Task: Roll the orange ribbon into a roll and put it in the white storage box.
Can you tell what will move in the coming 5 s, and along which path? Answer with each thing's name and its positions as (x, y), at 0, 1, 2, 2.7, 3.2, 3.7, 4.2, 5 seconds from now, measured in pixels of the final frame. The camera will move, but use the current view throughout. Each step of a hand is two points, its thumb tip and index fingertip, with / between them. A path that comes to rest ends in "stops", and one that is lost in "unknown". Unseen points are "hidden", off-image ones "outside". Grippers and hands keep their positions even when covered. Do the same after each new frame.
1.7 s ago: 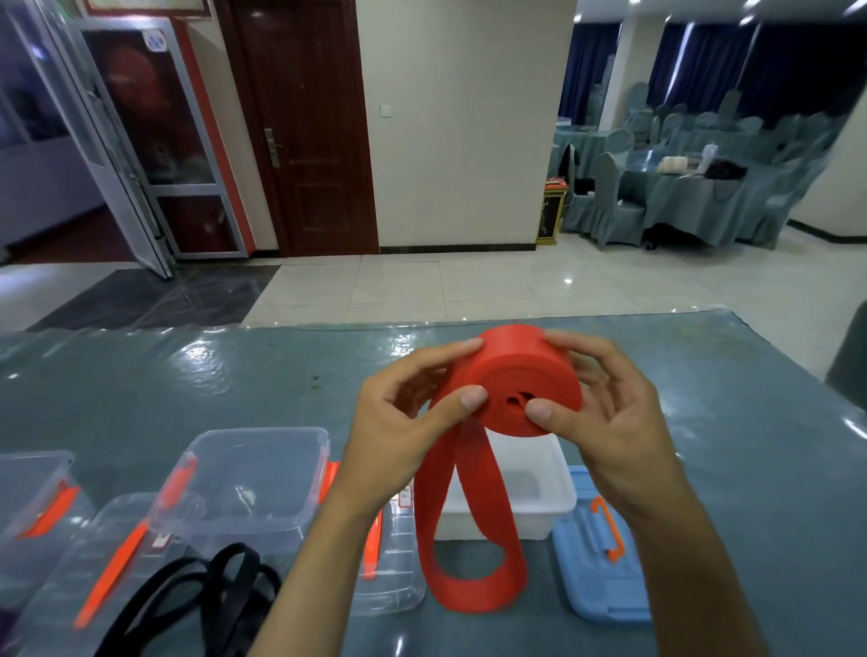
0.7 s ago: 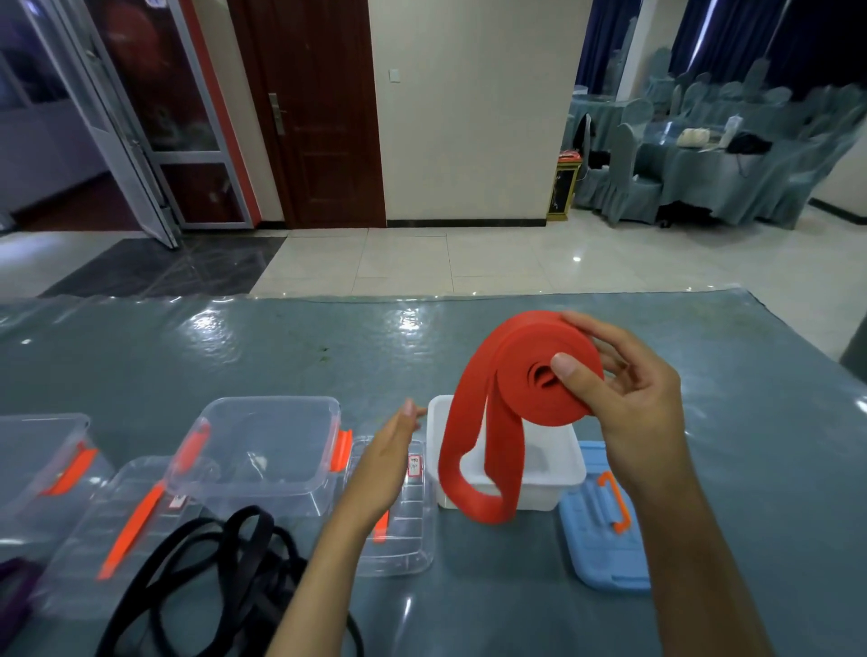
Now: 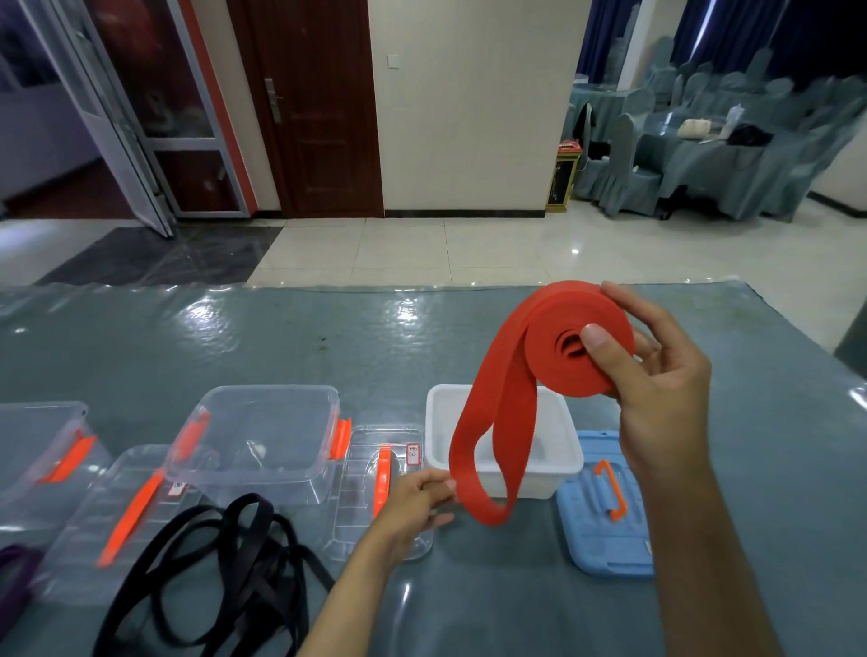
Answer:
orange ribbon: (566, 345) (516, 386) (519, 381) (534, 380) (528, 394) (531, 384) (535, 392) (544, 403)
left hand: (454, 486)/(461, 486) (467, 348)/(476, 331) (517, 373)/(491, 331) (505, 377)/(492, 311) (499, 387)/(486, 330) (498, 381)/(475, 333) (494, 394)/(475, 362) (498, 382)/(474, 357)
right hand: (597, 320)/(618, 278) (514, 387)/(526, 326) (528, 390)/(543, 310) (564, 374)/(587, 329) (536, 408)/(569, 353) (537, 399)/(553, 333) (537, 407)/(563, 323) (556, 403)/(583, 359)

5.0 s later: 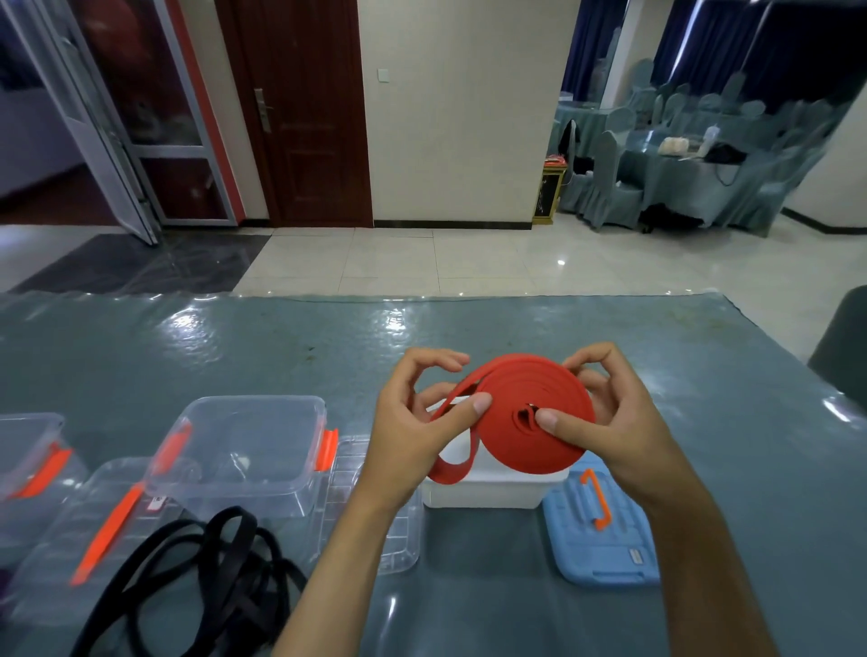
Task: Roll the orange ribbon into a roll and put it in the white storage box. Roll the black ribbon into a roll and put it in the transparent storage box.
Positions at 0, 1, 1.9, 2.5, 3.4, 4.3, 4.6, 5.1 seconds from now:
orange ribbon: (528, 413) (543, 369) (500, 418) (485, 464) (482, 456) stops
wide black ribbon: (203, 582) (203, 582) (203, 582) (203, 582) (203, 582) (203, 582) (203, 582) (229, 613)
left hand: (484, 392)/(460, 368) (505, 396)/(485, 374) (481, 402)/(466, 398) (475, 438)/(466, 438) (474, 436)/(473, 429) outside outside outside
right hand: (539, 413)/(566, 369) (552, 372)/(596, 365) (520, 417)/(524, 396) (493, 445)/(498, 450) (521, 435)/(517, 428) (491, 637)/(482, 629) outside/(397, 656) outside

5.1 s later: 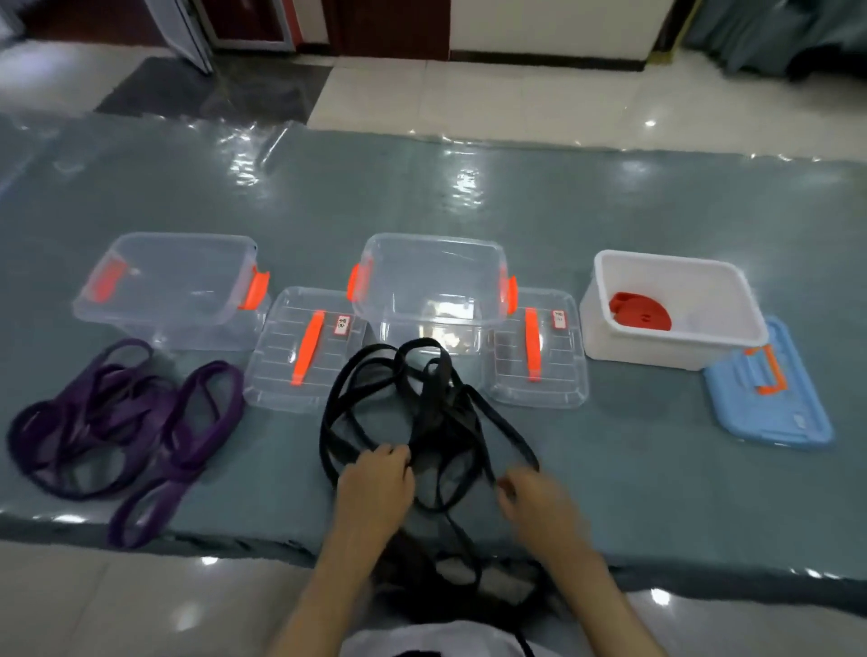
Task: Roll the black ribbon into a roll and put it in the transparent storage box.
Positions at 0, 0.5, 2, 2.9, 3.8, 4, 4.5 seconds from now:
wide black ribbon: (420, 420) (423, 427) (406, 261) (381, 133) (403, 150) (402, 137) (413, 113)
left hand: (407, 456)/(405, 454) (370, 457)/(373, 455) (337, 185)/(334, 131) (296, 83)/outside (319, 102)/(310, 66) (310, 86)/(308, 55) (316, 35)/(292, 11)
right hand: (501, 490)/(506, 495) (444, 484)/(439, 470) (370, 190)/(367, 156) outside/(273, 46) (348, 54)/(344, 20) (325, 35)/(335, 36) (338, 50)/(322, 34)

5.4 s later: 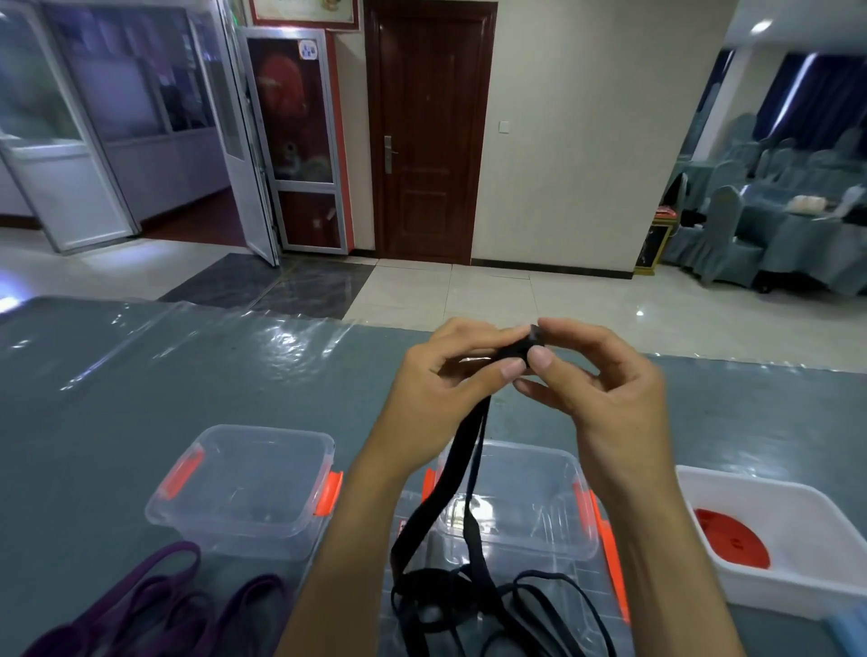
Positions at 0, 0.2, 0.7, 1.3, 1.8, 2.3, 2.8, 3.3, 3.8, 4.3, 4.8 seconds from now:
wide black ribbon: (519, 352) (518, 349) (533, 334) (526, 351) (508, 341) (518, 350) (520, 352) (530, 339) (514, 343) (503, 362) (522, 352)
left hand: (508, 364)/(517, 329) (505, 354)/(517, 314) (517, 327)/(527, 301) (521, 363)/(519, 326) (508, 343)/(498, 314) (504, 349)/(511, 314) (511, 365)/(507, 329) (519, 358)/(515, 315) (496, 356)/(496, 305) (487, 359)/(485, 319) (507, 341)/(505, 318)
right hand: (539, 347)/(540, 324) (532, 356)/(537, 336) (520, 354)/(550, 331) (557, 341)/(560, 329) (531, 351)/(544, 341) (544, 353)/(548, 335) (543, 349)/(546, 337) (562, 330)/(579, 307) (540, 347)/(553, 343) (518, 361)/(547, 362) (553, 341)/(568, 329)

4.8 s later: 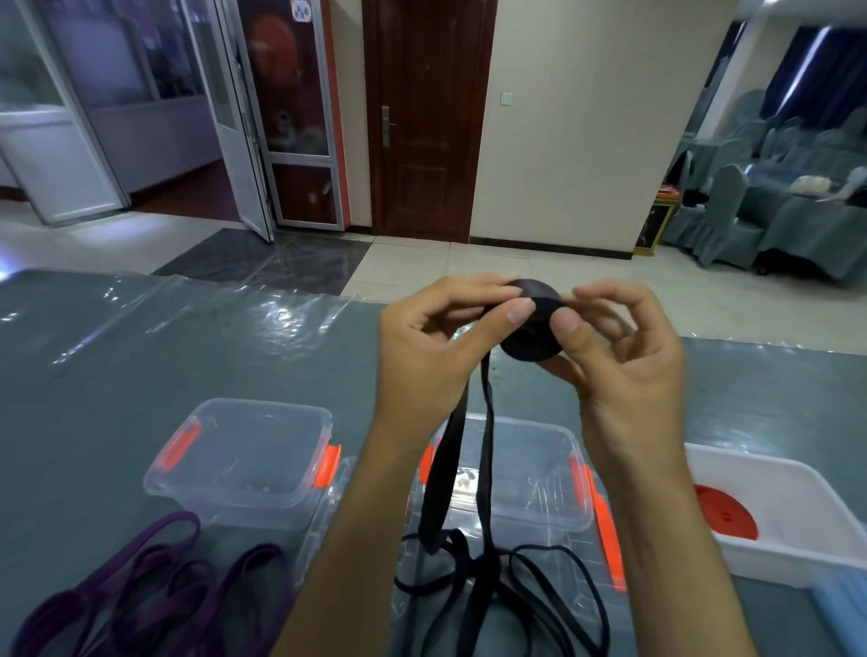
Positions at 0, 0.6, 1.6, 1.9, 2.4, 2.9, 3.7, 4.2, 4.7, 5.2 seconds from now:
wide black ribbon: (530, 321) (527, 338) (550, 327) (528, 328) (540, 324) (522, 347) (521, 337) (522, 342) (498, 357) (487, 357)
left hand: (515, 310)/(513, 285) (522, 327)/(520, 305) (519, 324)/(523, 288) (508, 314)/(508, 280) (510, 321)/(518, 282) (494, 335)/(494, 304) (482, 358)/(486, 288) (490, 342)/(490, 287) (477, 345)/(475, 303) (475, 335)/(476, 297)
right hand: (564, 309)/(579, 297) (546, 331)/(571, 344) (577, 317)/(595, 303) (551, 330)/(578, 340) (565, 312)/(580, 283) (543, 331)/(562, 325) (557, 319)/(573, 314) (539, 331)/(573, 324) (522, 350)/(553, 334) (506, 355)/(535, 319)

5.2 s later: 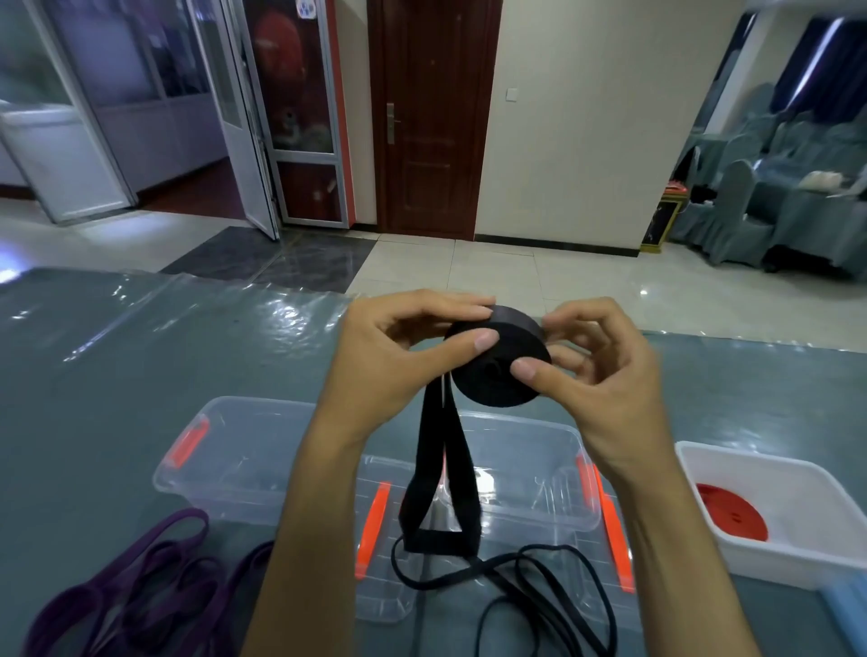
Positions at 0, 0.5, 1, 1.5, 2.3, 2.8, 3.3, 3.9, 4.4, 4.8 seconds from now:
wide black ribbon: (499, 356) (514, 338) (507, 350) (514, 359) (535, 368) (521, 368) (516, 379) (529, 376) (529, 370) (567, 343)
left hand: (486, 333)/(487, 296) (481, 335)/(484, 291) (480, 334)/(488, 298) (489, 336)/(499, 307) (506, 348)/(505, 300) (510, 348)/(501, 309) (510, 349)/(495, 325) (497, 352)/(492, 341) (486, 329)/(494, 325) (460, 437)/(472, 407)
right hand: (518, 355)/(547, 318) (529, 344)/(555, 295) (535, 345)/(552, 320) (539, 362)/(566, 334) (552, 359)/(589, 350) (560, 342)/(580, 336) (541, 368)/(549, 324) (547, 370)/(562, 324) (545, 367)/(559, 320) (589, 338)/(614, 299)

